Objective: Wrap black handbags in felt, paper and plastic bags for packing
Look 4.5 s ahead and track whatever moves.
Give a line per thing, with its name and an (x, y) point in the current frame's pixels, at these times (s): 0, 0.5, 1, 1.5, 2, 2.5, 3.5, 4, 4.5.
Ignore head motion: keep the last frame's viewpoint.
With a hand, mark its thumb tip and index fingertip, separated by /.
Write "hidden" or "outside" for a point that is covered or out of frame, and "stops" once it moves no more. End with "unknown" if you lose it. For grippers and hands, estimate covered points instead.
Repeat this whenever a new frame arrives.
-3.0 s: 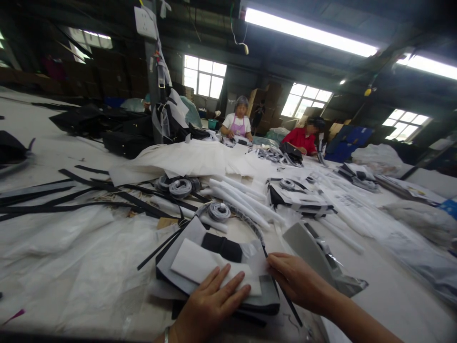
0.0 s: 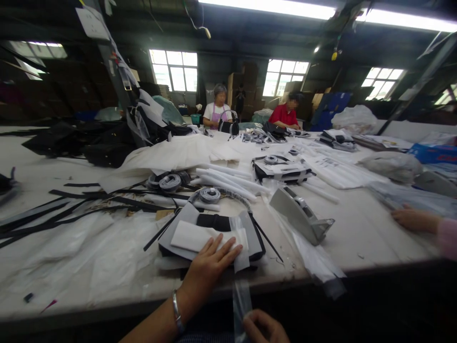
clear plastic strip: hidden hidden (249, 294) (242, 279) (241, 272) (240, 273) (242, 268) (243, 258) (241, 246)
left hand: (220, 256)/(241, 247) (220, 257)/(240, 247) (223, 259)/(241, 250) (223, 261)/(241, 247) (221, 260)/(238, 242) (226, 261)/(241, 247) (225, 257)/(240, 247) (230, 263)/(240, 256) (223, 255)/(241, 245)

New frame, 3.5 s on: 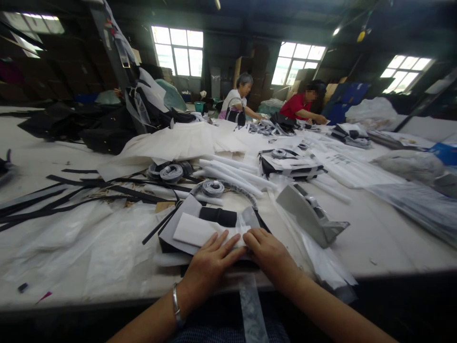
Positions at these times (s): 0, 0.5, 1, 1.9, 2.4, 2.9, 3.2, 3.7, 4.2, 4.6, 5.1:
clear plastic strip: (247, 272) (248, 261) (245, 248) (249, 270) (251, 260) (248, 241) (248, 240) (248, 242) (246, 236) stops
left hand: (228, 258)/(245, 249) (234, 265)/(244, 258) (227, 257)/(246, 248) (231, 261)/(248, 253) (232, 261)/(248, 253) (232, 257)/(240, 252) (234, 258)/(246, 249) (237, 259)/(246, 250) (220, 256)/(246, 248) stops
right hand: (250, 246)/(247, 249) (253, 259)/(249, 250) (260, 256)/(248, 251) (265, 318)/(249, 306) (260, 267)/(249, 264) (245, 242)/(252, 246) (246, 235)/(246, 222) (239, 223)/(244, 208) (340, 210)/(335, 212) (342, 206)/(333, 210) (354, 235)/(347, 242)

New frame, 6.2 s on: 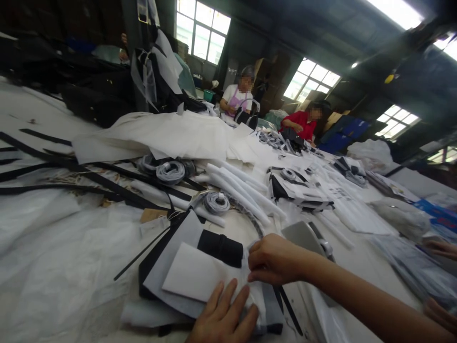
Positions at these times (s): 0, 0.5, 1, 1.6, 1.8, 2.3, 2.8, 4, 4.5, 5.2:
black handbag wrapped in felt and white paper: (209, 274) (210, 273) (211, 271) (213, 274) (210, 277) (218, 277) (228, 275) (222, 259) (228, 257) (225, 258)
clear plastic strip: (251, 288) (252, 283) (250, 275) (252, 283) (252, 272) (262, 271) (273, 270) (276, 254) (278, 271) (278, 271)
right hand: (252, 281)/(258, 275) (243, 269)/(248, 252) (243, 244)/(244, 239) (249, 247)/(244, 239) (249, 317)/(247, 281) (261, 311)/(245, 284) (255, 307)/(236, 288) outside/(243, 328) (360, 326)/(351, 318) (338, 329)/(324, 319)

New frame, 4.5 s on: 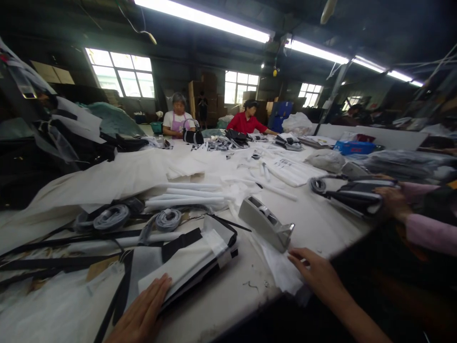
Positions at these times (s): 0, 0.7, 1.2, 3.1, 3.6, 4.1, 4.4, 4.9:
black handbag wrapped in felt and white paper: (179, 262) (179, 264) (179, 266) (180, 273) (180, 273) (180, 274) (181, 278) (189, 286)
clear plastic strip: (278, 265) (273, 263) (234, 293) hidden hidden (162, 265) (158, 268) (147, 265)
left hand: (154, 311)/(167, 284) (155, 311)/(169, 284) (152, 312)/(170, 284) (152, 320)/(171, 294) unknown
right hand: (291, 253)/(289, 252) (279, 265)/(273, 264) (222, 321)/(214, 323) unknown

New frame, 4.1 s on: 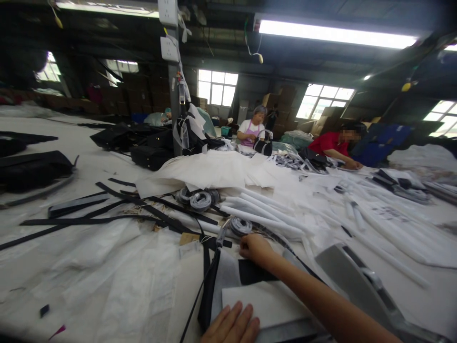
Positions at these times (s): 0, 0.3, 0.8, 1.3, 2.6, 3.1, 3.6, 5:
black handbag wrapped in felt and white paper: (261, 296) (267, 305) (274, 321) (279, 324) hidden hidden (267, 305) (279, 319)
clear plastic strip: (230, 267) (232, 270) (236, 267) (243, 302) (239, 297) (238, 300) (237, 302) outside
left hand: (250, 335)/(257, 321) outside/(261, 332) outside outside unknown
right hand: (238, 250)/(242, 249) (235, 245)/(238, 245) (233, 231)/(232, 226) (249, 329)/(242, 314) (229, 273)/(226, 270) (231, 280)/(227, 268) (225, 268)/(222, 267) outside

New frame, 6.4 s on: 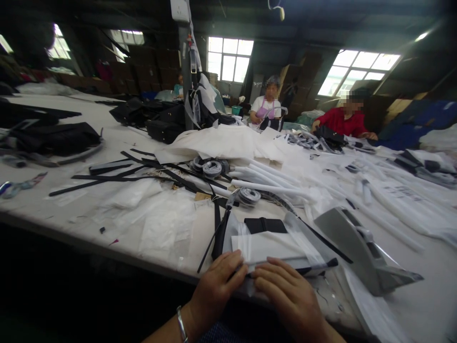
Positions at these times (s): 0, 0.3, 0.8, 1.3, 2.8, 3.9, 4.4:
clear plastic strip: (244, 257) (242, 251) (245, 249) (245, 248) (244, 267) (245, 281) (244, 255)
right hand: (263, 287)/(254, 285) (250, 252)/(251, 260) (246, 252)/(246, 254) (244, 245)/(244, 244) (262, 307)/(254, 307) (266, 335)/(251, 326) (261, 279)/(249, 274)

